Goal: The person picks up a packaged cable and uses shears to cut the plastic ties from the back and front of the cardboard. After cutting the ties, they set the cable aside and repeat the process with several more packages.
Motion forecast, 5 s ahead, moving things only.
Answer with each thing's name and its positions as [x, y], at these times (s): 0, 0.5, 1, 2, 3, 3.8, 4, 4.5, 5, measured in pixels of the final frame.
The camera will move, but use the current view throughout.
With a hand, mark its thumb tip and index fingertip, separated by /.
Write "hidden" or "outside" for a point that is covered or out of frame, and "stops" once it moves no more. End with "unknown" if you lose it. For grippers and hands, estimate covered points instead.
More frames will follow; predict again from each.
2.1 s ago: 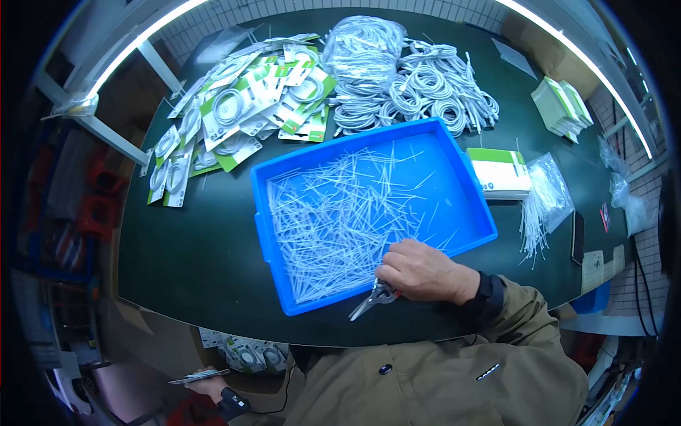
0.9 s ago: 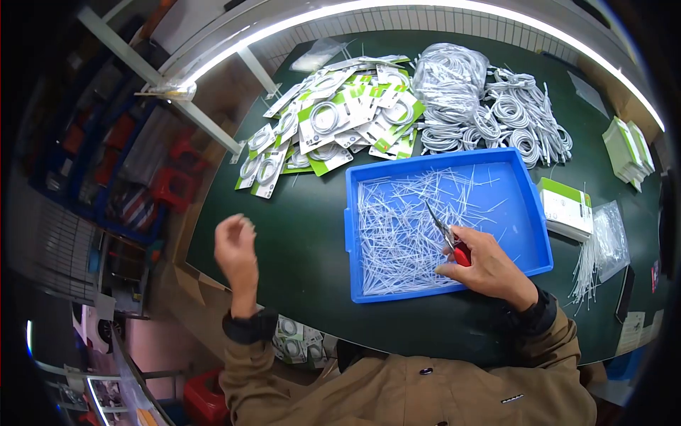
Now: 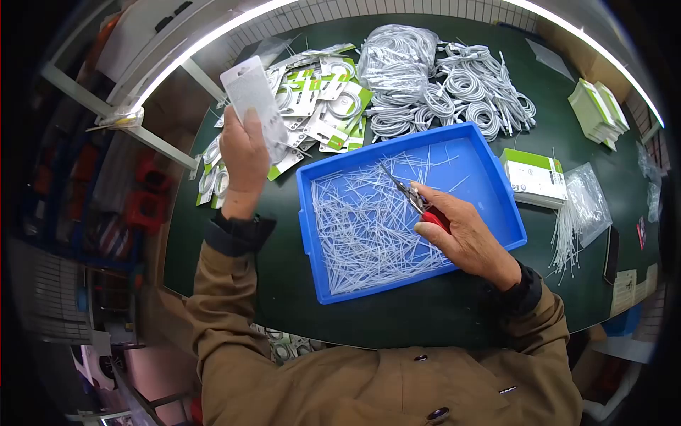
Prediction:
red-handled metal shears: [417, 200] [414, 255] [412, 256] [413, 277] [417, 281] [407, 284] [380, 310] [382, 305] [391, 277]
carded white USB cable: [255, 106] [329, 235] [354, 246] [383, 247] [353, 241] [271, 287] [271, 295] [286, 290] [319, 294]
left hand: [256, 113]/[254, 102] [308, 231]/[312, 206] [340, 247]/[340, 218] [360, 237]/[376, 221] [317, 237]/[340, 217] [254, 233]/[279, 266] [261, 232]/[283, 278] [280, 229]/[300, 277] [311, 233]/[328, 270]
right hand: [416, 232]/[416, 187] [420, 283]/[422, 231] [416, 283]/[421, 236] [422, 297]/[420, 258] [428, 304]/[423, 264] [422, 306]/[408, 265] [404, 326]/[382, 290] [408, 317]/[381, 286] [395, 301]/[396, 269]

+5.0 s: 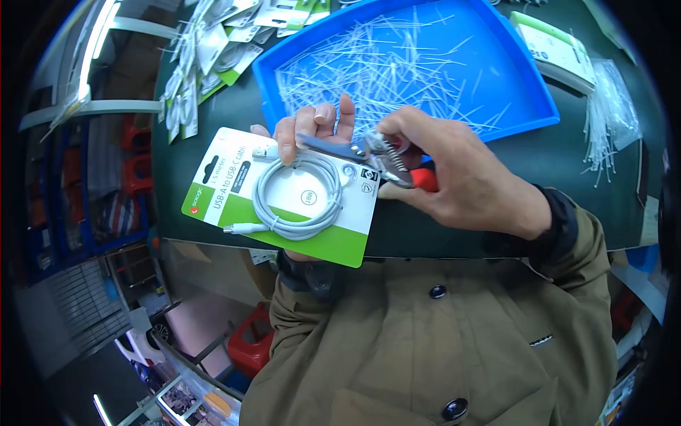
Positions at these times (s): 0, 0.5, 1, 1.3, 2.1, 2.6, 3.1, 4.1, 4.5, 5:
red-handled metal shears: [378, 157] [415, 137] [415, 103] [412, 104] [413, 105] [406, 120] [400, 160] [442, 156] [428, 176] [428, 175]
carded white USB cable: [283, 197] [229, 230] hidden hidden hidden hidden hidden hidden hidden hidden
carded white USB cable: [211, 48] [211, 48] [211, 48] [211, 48] [198, 65] [193, 137] [311, 164] [374, 145] [373, 142] [380, 137]
left hand: [259, 120]/[284, 162] [192, 178]/[219, 209] [172, 283]/[184, 271] [171, 131]/[175, 130] [178, 69]/[187, 63] [159, 136]/[179, 110] [265, 151]/[267, 119] [339, 129]/[344, 101] [338, 126]/[344, 98] [351, 120]/[354, 91]
right hand: [391, 192]/[383, 142] [431, 157]/[414, 124] [414, 140]/[415, 91] [415, 140]/[413, 91] [417, 140]/[411, 91] [411, 161]/[394, 94] [420, 202]/[406, 125] [451, 194]/[451, 136] [444, 213]/[437, 150] [444, 210]/[439, 148]

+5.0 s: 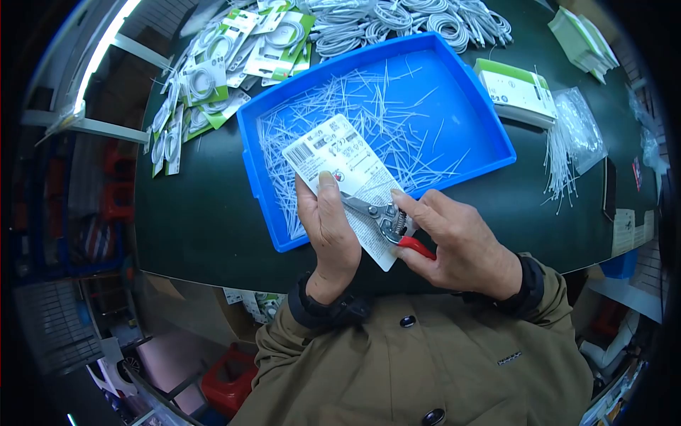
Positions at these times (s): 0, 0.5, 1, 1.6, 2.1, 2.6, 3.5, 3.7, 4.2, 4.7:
red-handled metal shears: [388, 222] [408, 187] [401, 184] [405, 195] [334, 229] [317, 250] [357, 165] [365, 166] [456, 81] [450, 71]
carded white USB cable: [346, 190] [368, 199] [376, 204] [364, 218] [231, 276] [247, 269] [347, 267] [353, 268] [235, 315] [248, 331]
left hand: [321, 175]/[325, 148] [340, 186]/[343, 150] [350, 185]/[355, 155] [331, 202]/[339, 178] [229, 227]/[258, 230] [235, 212]/[270, 229] [349, 192]/[378, 185] [365, 188]/[385, 194] [215, 253]/[255, 257] [215, 331]/[228, 321]
right hand: [403, 251]/[398, 197] [416, 226]/[415, 165] [412, 216]/[412, 162] [415, 224]/[411, 172] [371, 263]/[336, 202] [361, 274]/[326, 222] [345, 214]/[358, 168] [351, 213]/[362, 173] [415, 146]/[419, 105] [410, 105]/[413, 89]

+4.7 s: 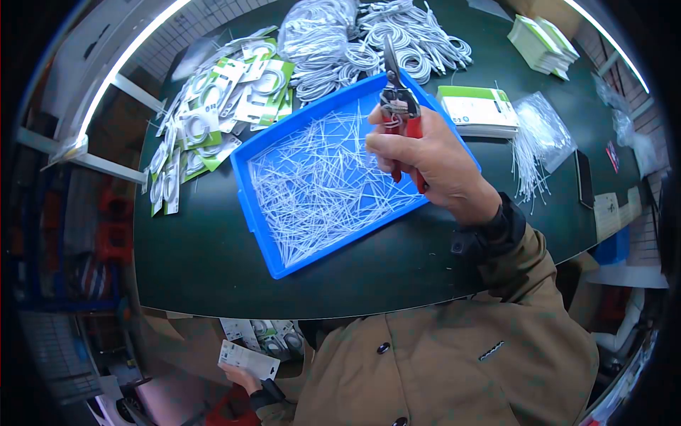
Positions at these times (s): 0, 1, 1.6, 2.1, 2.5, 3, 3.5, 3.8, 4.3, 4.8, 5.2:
red-handled metal shears: [398, 106] [408, 95] [394, 107] [334, 208] [347, 220] [362, 222] [391, 233] [384, 236] [383, 229] [364, 245] [366, 243]
carded white USB cable: [199, 128] [200, 123] [189, 131] [251, 221] [314, 252] [335, 255] [340, 248] [329, 241] [329, 229] [328, 222] [333, 215]
left hand: [217, 363]/[229, 355] [202, 147]/[195, 114] [191, 142]/[182, 120] [207, 203]/[221, 185] [275, 228]/[292, 207] [306, 227]/[319, 209] [307, 220]/[319, 203] [293, 218]/[300, 199] [295, 211]/[301, 191] [296, 204]/[304, 187] [303, 200]/[304, 180]
right hand: [368, 140]/[372, 126] [387, 111]/[381, 95] [372, 125]/[364, 113] [349, 241]/[330, 181] [369, 243]/[350, 195] [384, 244]/[363, 199] [404, 257]/[395, 216] [400, 259]/[388, 215] [396, 256]/[386, 210] [380, 268]/[364, 221] [380, 267]/[368, 222]

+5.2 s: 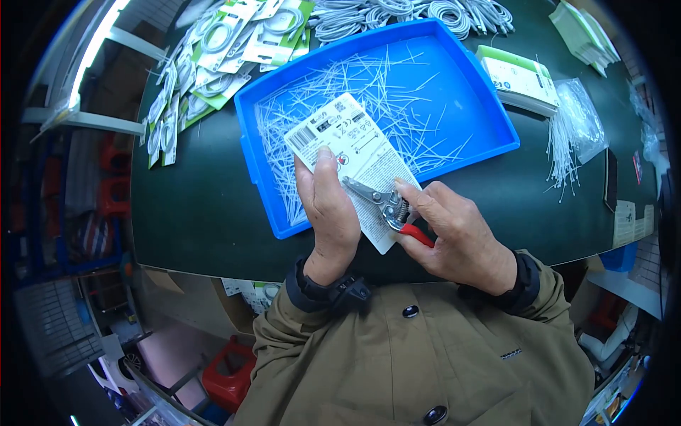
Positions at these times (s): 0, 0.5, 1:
red-handled metal shears: [390, 208] [411, 182] [391, 98]
carded white USB cable: [353, 170] [342, 162] [276, 91]
left hand: [319, 150]/[320, 126] [326, 150]/[314, 123] [250, 118]/[243, 99]
right hand: [403, 237]/[396, 183] [418, 217]/[420, 160] [393, 138]/[391, 81]

